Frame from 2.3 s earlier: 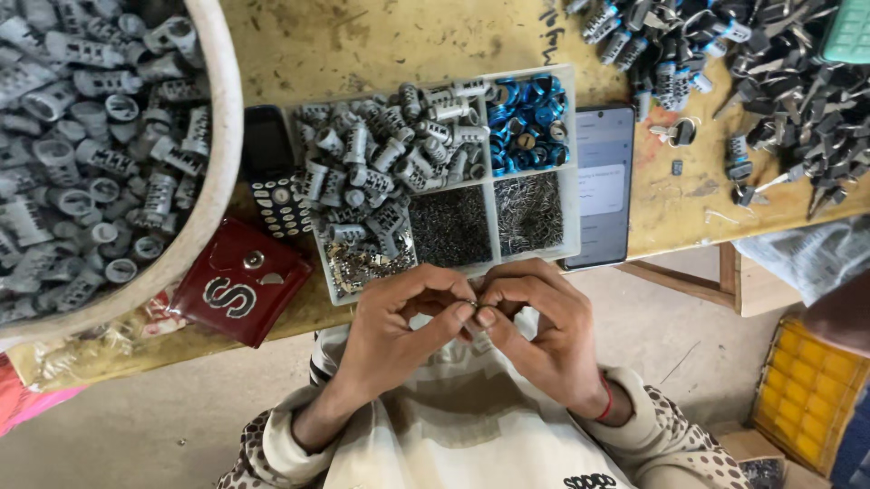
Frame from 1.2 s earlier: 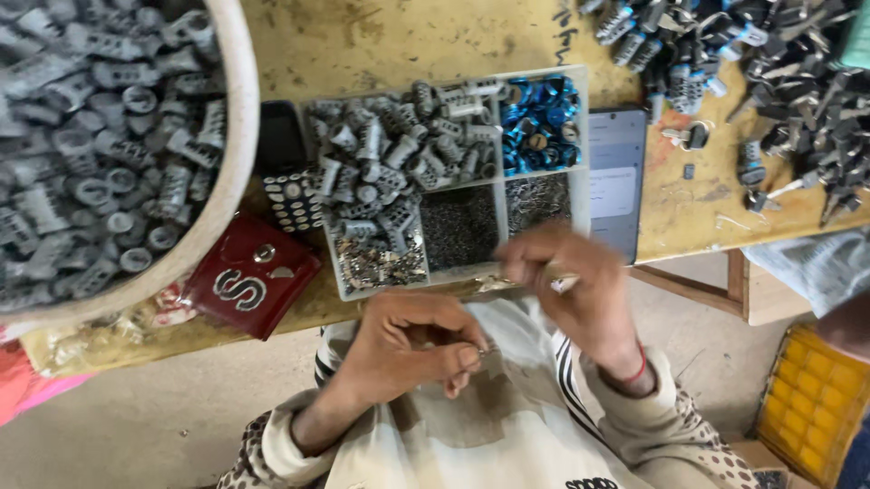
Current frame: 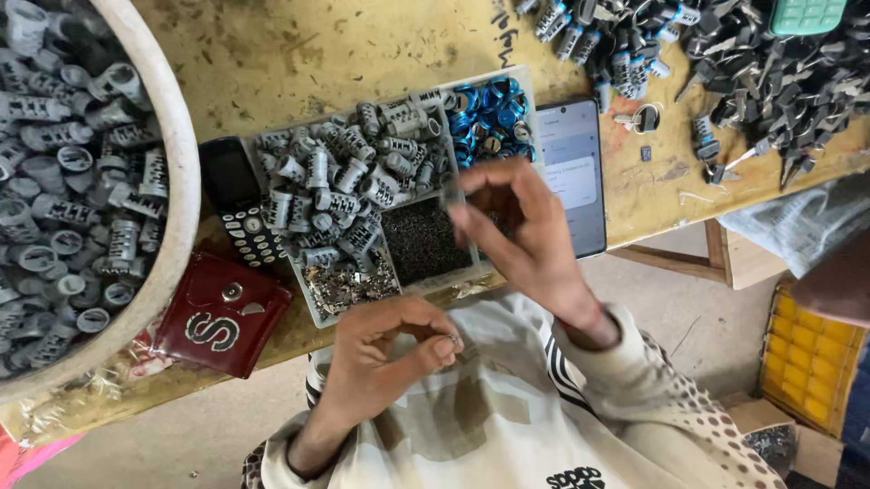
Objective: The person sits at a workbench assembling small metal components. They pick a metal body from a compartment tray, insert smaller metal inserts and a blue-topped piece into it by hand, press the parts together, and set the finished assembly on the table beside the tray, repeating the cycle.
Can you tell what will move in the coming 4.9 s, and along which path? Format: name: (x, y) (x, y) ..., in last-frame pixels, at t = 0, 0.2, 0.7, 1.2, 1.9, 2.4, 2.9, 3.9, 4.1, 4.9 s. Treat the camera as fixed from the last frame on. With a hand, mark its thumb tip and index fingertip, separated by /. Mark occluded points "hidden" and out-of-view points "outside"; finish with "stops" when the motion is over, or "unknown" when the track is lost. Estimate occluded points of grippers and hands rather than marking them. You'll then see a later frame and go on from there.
grey metal lock cylinder: (453, 194) (444, 317) (443, 321) (428, 316) (465, 334) (456, 308) (470, 302) (473, 346) (462, 343) (476, 330)
blue lock cap: hidden hidden hidden hidden (491, 146) (491, 260) (489, 301) (480, 348) (470, 342) (483, 327)
key ring with keys and lock cylinder: (707, 144) (707, 144) (707, 144) (707, 144) (707, 144) (707, 144) (707, 144) (707, 144) (707, 144) (780, 192)
small metal insert: (457, 348) (433, 334) hidden hidden hidden hidden hidden hidden hidden hidden
left hand: (448, 345)/(450, 336) (425, 333)/(429, 331) (430, 333)/(427, 332) (423, 331)/(423, 323) (455, 351)/(462, 332) (451, 332)/(455, 315) (464, 326)/(460, 321) (478, 357)/(476, 326) (468, 343)/(465, 320) (484, 341)/(486, 305)
right hand: (455, 213)/(466, 183) (450, 326)/(441, 297) (470, 315)/(445, 301) (484, 335)/(447, 307) (506, 143)/(509, 128) (510, 253)/(495, 232) (503, 319)/(484, 291) (493, 354)/(480, 310) (632, 248)/(629, 218) (762, 206)/(770, 196)

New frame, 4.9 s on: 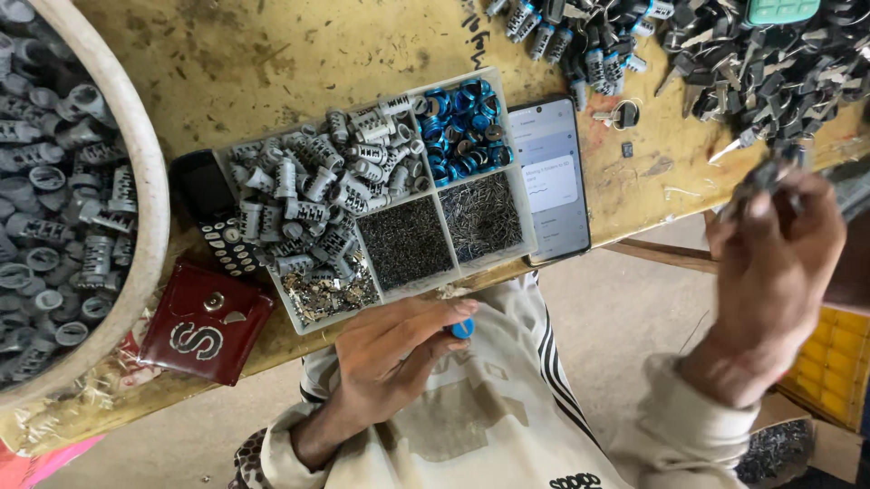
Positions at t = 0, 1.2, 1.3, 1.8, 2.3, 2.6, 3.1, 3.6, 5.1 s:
grey metal lock cylinder: (455, 330) (427, 353) (472, 402) hidden hidden hidden hidden hidden hidden
blue lock cap: (462, 327) (447, 347) (469, 391) hidden hidden hidden hidden hidden hidden
key ring with keys and lock cylinder: (761, 183) (443, 305) (443, 331) hidden hidden hidden hidden hidden hidden
small metal insert: hidden hidden hidden hidden hidden hidden hidden (411, 301) (432, 318)
left hand: (465, 341)/(463, 305) (450, 365)/(439, 339) (446, 390)/(436, 371) (338, 308)/(327, 292) (335, 302)/(327, 295) (334, 303)/(326, 292) (334, 314)/(325, 307) (396, 314)/(393, 297) (420, 319)/(422, 311)
right hand: (743, 198)/(752, 187) (443, 375)/(429, 316) (468, 412)/(424, 352) (431, 265)/(429, 247) (426, 258)/(430, 249) (423, 265)/(424, 257) (429, 262)/(424, 251) (428, 298)/(420, 298) (486, 256)/(486, 242)

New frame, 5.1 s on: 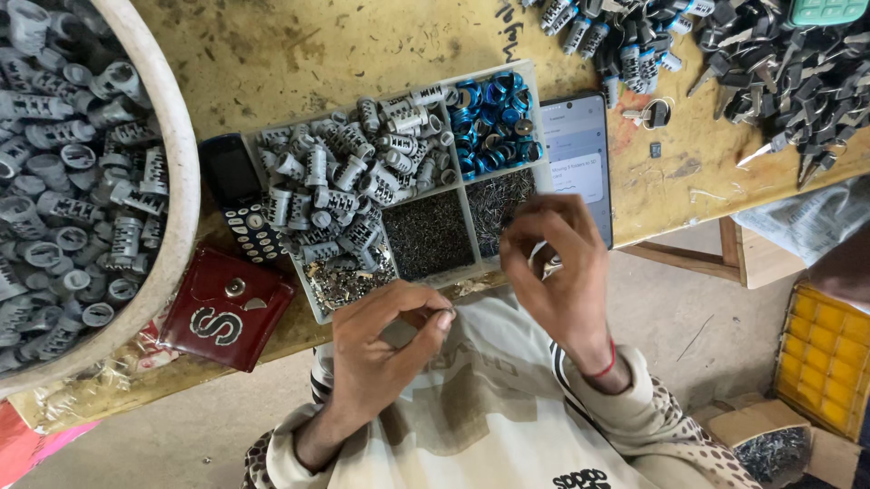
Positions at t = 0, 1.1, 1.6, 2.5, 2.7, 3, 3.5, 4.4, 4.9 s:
grey metal lock cylinder: hidden hidden hidden hidden hidden (452, 140) (493, 289) (460, 299) (461, 319)
small metal insert: (450, 312) (447, 328) (438, 344) (455, 351) (464, 352) (468, 346) (487, 308) hidden hidden
left hand: (439, 313)/(441, 305) (437, 332)/(440, 317) (430, 346)/(433, 331) (446, 354)/(450, 343) (453, 353)/(457, 348) (456, 345)/(461, 341) (475, 314)/(474, 309) (457, 305)/(449, 306) (456, 323)/(455, 307)
right hand: (507, 252)/(509, 238) (461, 336)/(464, 318) (458, 347)/(447, 335) (697, 160)/(679, 97) (584, 161)/(577, 151) (469, 141)/(483, 114) (501, 295)/(478, 270) (505, 294)/(466, 284) (516, 139)/(522, 119)

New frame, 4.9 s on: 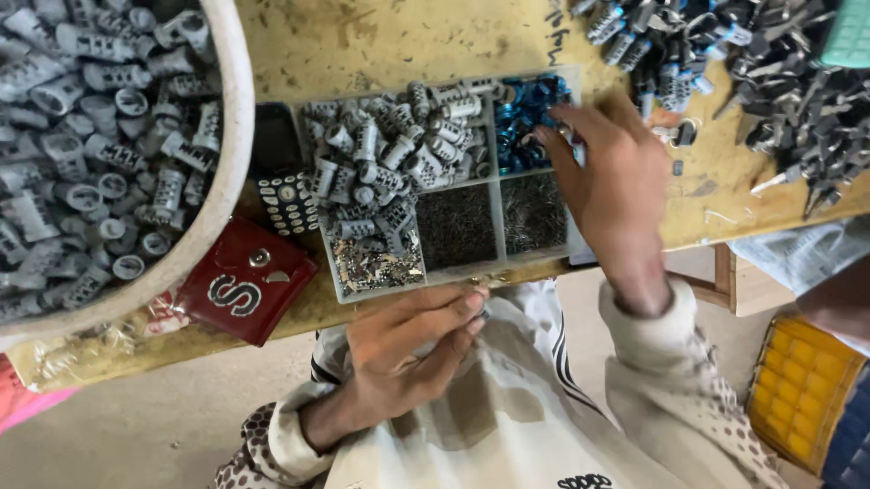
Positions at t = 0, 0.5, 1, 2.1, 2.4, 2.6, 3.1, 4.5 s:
grey metal lock cylinder: (480, 314) (476, 303) (477, 322) (483, 329) (473, 325) (470, 322) (460, 312) (474, 292)
blue lock cap: hidden (553, 189) (486, 321) (496, 330) (486, 328) (485, 324) (473, 316) (491, 286)
black-headed keys on ring: (681, 133) (681, 133) (681, 133) (732, 144) (846, 162) (848, 176) (765, 139) (506, 284)
left hand: (473, 318)/(477, 300) (478, 314)/(500, 302) (467, 335)/(467, 322) (493, 338)/(500, 311) (485, 339)/(490, 311) (487, 336)/(489, 307) (471, 314)/(483, 299) (484, 311)/(451, 291)
right hand: (549, 143)/(558, 124) (557, 200)/(557, 185) (494, 322)/(498, 296) (696, 134)/(714, 130) (807, 138)/(812, 126) (842, 140)/(837, 132) (743, 126)/(761, 113) (515, 304)/(517, 266)

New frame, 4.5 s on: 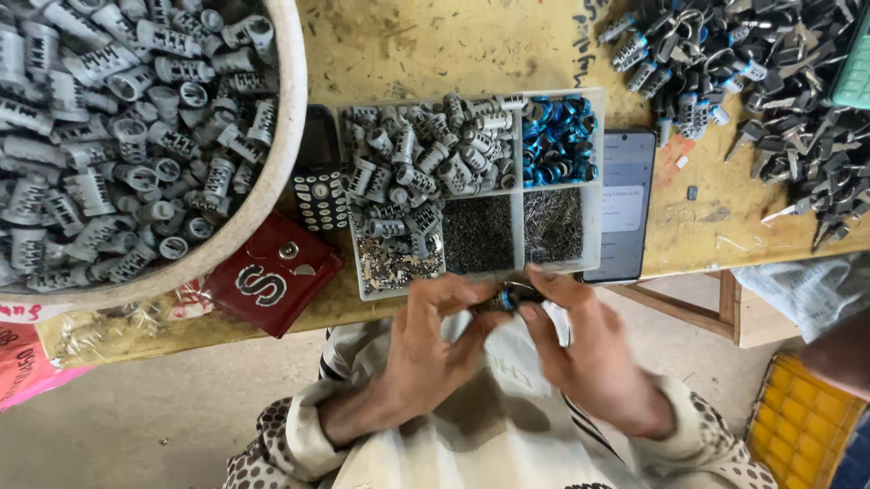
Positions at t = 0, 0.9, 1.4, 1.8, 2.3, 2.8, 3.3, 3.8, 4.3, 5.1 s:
small metal insert: hidden hidden (443, 288) (481, 275) (488, 278) (483, 279) (475, 285) (481, 303) (488, 302) (485, 323)
left hand: (498, 322)/(468, 299) (393, 286)/(390, 273) (430, 295)/(433, 283) (465, 288)/(470, 269) (474, 288)/(482, 268) (472, 284)/(475, 275) (466, 290)/(468, 280) (471, 307)/(475, 293) (477, 303)/(483, 296) (479, 326)/(486, 320)
right hand: (529, 317)/(534, 279) (502, 268)/(490, 238) (484, 263)/(490, 250) (495, 273)/(476, 280) (497, 276)/(479, 277) (500, 270)/(494, 254) (489, 278)/(490, 261) (549, 243)/(555, 235) (500, 313)/(510, 299) (501, 328)/(502, 316)

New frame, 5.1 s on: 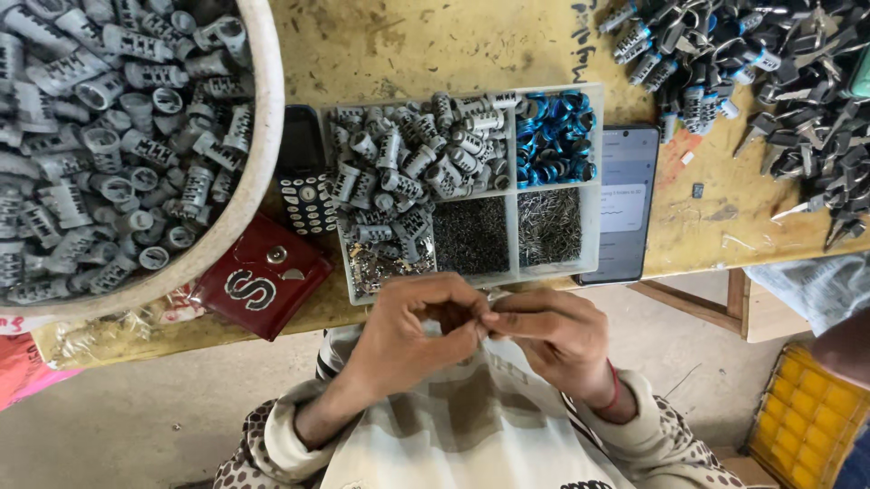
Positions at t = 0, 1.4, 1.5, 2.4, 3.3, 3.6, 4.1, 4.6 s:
grey metal lock cylinder: hidden (494, 311) (495, 313) (485, 325) (507, 314) (498, 326) (505, 349) (497, 338)
blue lock cap: hidden hidden hidden hidden (518, 311) (504, 325) (513, 351) (507, 339)
left hand: (475, 326)/(482, 320) (480, 318)/(471, 318) (480, 320)/(473, 320) (476, 330)/(483, 319) (488, 344)/(500, 333) (486, 349)/(491, 337) (498, 353)/(509, 328) (504, 351)/(510, 322)
right hand: (498, 328)/(499, 317) (506, 303)/(494, 292) (506, 305)/(493, 294) (560, 143)/(570, 134) (533, 315)/(521, 296) (515, 326)/(511, 316) (553, 331)/(545, 299) (790, 133)/(796, 119)

